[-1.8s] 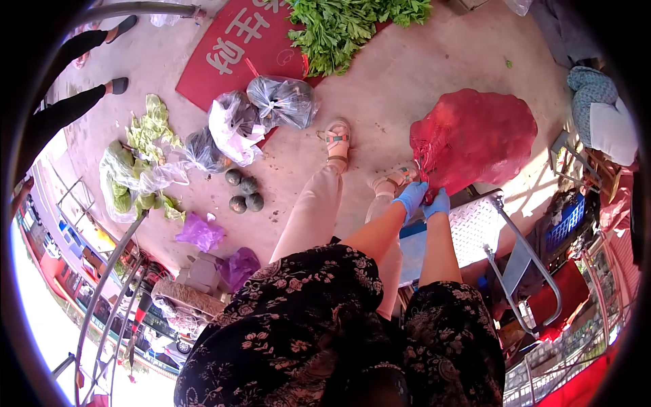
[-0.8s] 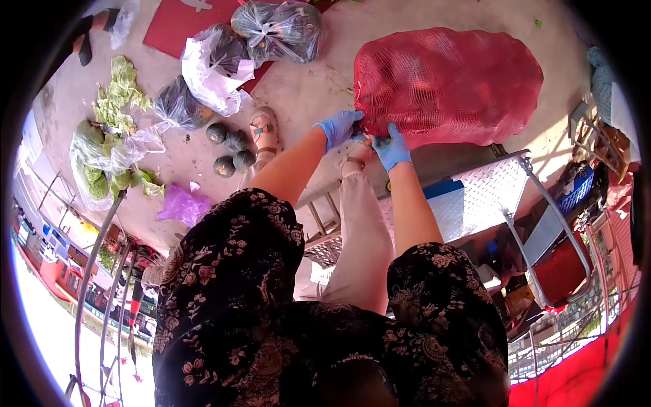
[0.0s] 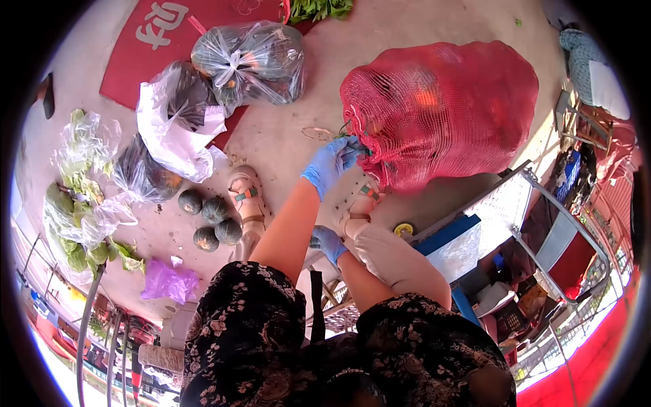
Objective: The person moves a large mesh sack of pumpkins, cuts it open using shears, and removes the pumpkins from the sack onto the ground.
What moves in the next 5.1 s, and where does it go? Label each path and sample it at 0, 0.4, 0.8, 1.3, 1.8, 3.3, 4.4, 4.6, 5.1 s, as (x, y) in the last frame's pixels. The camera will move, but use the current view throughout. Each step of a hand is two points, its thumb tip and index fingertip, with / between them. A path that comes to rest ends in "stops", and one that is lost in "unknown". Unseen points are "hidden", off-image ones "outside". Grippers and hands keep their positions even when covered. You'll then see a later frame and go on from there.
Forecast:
red mesh sack of pumpkins: (439, 112) (463, 133) stops
left hand: (347, 142)/(357, 143) (317, 101)/(321, 101) (265, 84)/(277, 81) (179, 230)/(233, 204) outside (256, 398)/outside (267, 397)/(258, 402) (267, 406)/outside outside
right hand: (313, 228)/(306, 229) (293, 107)/(288, 101) (259, 103)/(251, 113) (307, 139)/(240, 176) outside (240, 387)/(223, 380) (262, 398)/(256, 395) (258, 404)/(251, 400) outside

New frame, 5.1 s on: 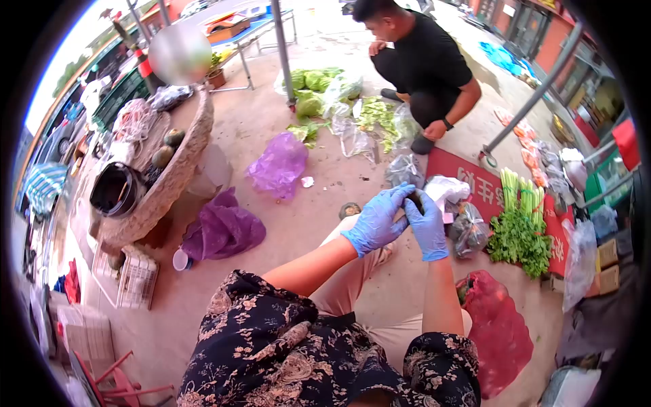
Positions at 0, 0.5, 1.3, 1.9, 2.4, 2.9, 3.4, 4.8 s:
left hand: (408, 215)/(412, 186) (452, 267)/(453, 259) (475, 262)/(475, 258) (508, 265)/(510, 255) (508, 273)/(508, 266) (507, 273)/(508, 265) (509, 272)/(510, 265) (509, 261)/(509, 257)
right hand: (407, 200)/(407, 191) (463, 258)/(469, 251) (485, 254)/(483, 255) (527, 252)/(520, 252) (518, 256)/(516, 253) (518, 257)/(515, 255) (514, 253)/(511, 251) (507, 246)/(502, 244)

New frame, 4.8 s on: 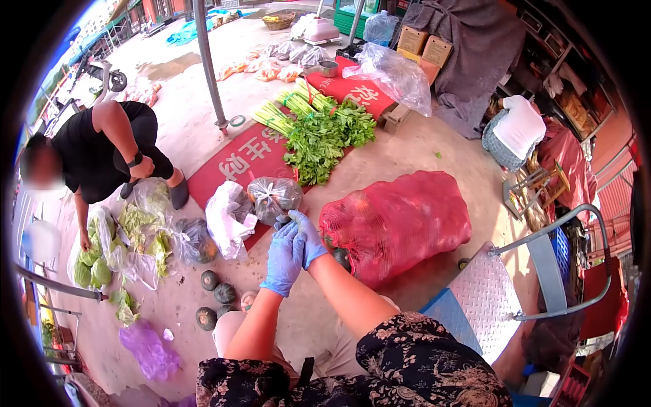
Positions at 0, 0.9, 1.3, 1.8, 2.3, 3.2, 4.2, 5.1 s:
left hand: (302, 235)/(301, 225) (301, 237)/(299, 227) (286, 225)/(288, 215) (199, 233)/(215, 223) (255, 240)/(262, 235) (276, 247)/(272, 237) (329, 267)/(329, 253) (341, 229)/(343, 223)
right hand: (291, 210)/(283, 219) (287, 214)/(279, 223) (299, 204)/(289, 211) (407, 196)/(383, 192) (333, 191)/(316, 193) (351, 192)/(339, 191) (357, 228)/(353, 214) (369, 234)/(370, 233)

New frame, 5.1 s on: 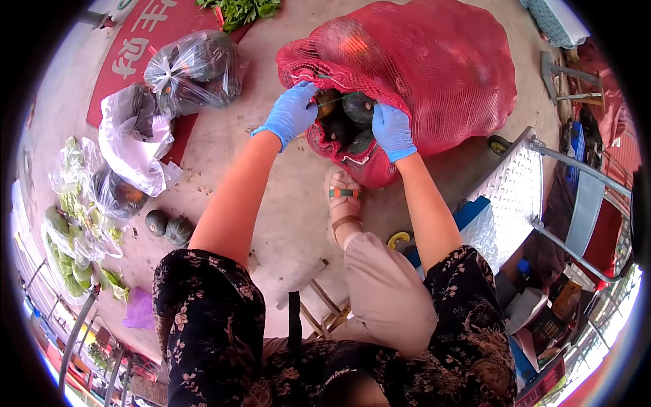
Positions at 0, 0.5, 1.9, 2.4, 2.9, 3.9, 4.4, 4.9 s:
red mesh sack of pumpkins: (405, 81) (398, 85) (381, 85) (386, 84) (386, 80) (396, 89) (403, 97) (393, 88)
small dark green pumpkin: (358, 108) (329, 129) (257, 170) stops
medium dark green pumpkin: hidden hidden (293, 159) (223, 144) (216, 163) stops
large green and orange pumpkin: hidden hidden hidden hidden hidden (360, 155) (367, 157) (320, 170)
bundle of white plastic bags: (136, 140) (136, 140) (136, 140) (136, 140) (136, 140) (205, 130) (200, 129) (200, 129)
left hand: (313, 102)/(317, 87) (319, 131)/(315, 122) (249, 159)/(230, 157) (221, 136)/(213, 137) (151, 158)/(122, 173) (278, 155)/(258, 142) (328, 173)/(330, 164) (282, 152)/(261, 126)
right hand: (373, 107)/(373, 103) (334, 126)/(337, 112) (288, 168)/(305, 133) (330, 146)/(334, 147) (345, 155)/(351, 115) (349, 168)/(363, 146) (377, 154)/(385, 148) (335, 194)/(338, 187)

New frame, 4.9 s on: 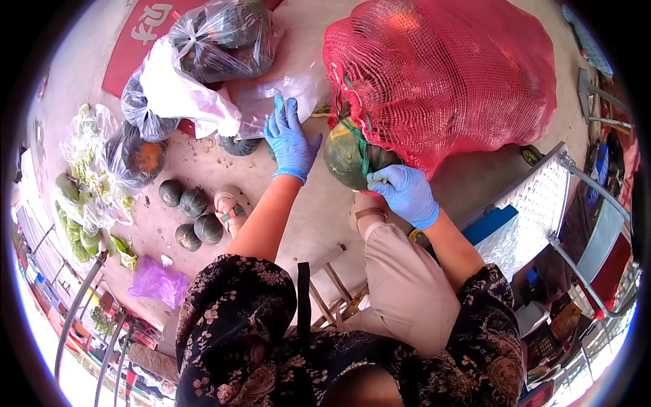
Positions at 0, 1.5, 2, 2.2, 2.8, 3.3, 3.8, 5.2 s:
red mesh sack of pumpkins: (439, 79) (462, 70) stops
large green and orange pumpkin: (354, 155) (264, 187) stops
bundle of white plastic bags: (209, 100) (54, 121) (125, 49) (169, 112) (71, 344) hidden outside hidden
left hand: (316, 132)/(295, 101) (66, 110)/(71, 107) (178, 112)/(186, 80) (184, 259)/(176, 224) outside/(111, 402) unknown
right hand: (372, 186)/(376, 179) (230, 120)/(235, 115) (176, 52)/(173, 66) (228, 153)/(231, 143) (154, 382)/(156, 337) unknown

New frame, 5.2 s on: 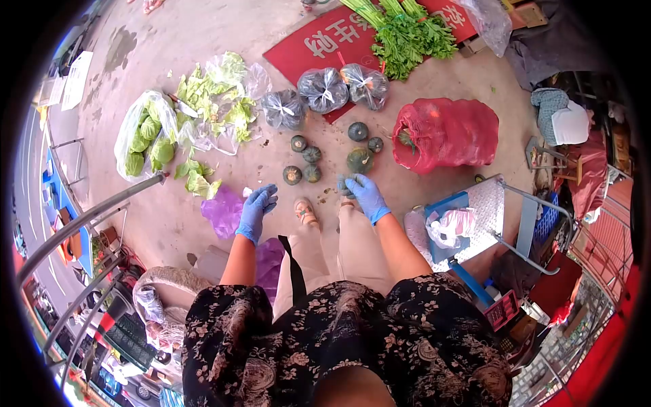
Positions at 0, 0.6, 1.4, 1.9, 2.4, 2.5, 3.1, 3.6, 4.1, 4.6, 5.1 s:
left hand: (266, 192)/(272, 186) (217, 187)/(223, 179) (135, 148)/(143, 144) (154, 46)/(161, 43) outside outside unknown
right hand: (348, 179)/(341, 177) (289, 120)/(282, 123) (160, 98)/(160, 104) (178, 30)/(175, 37) outside outside unknown

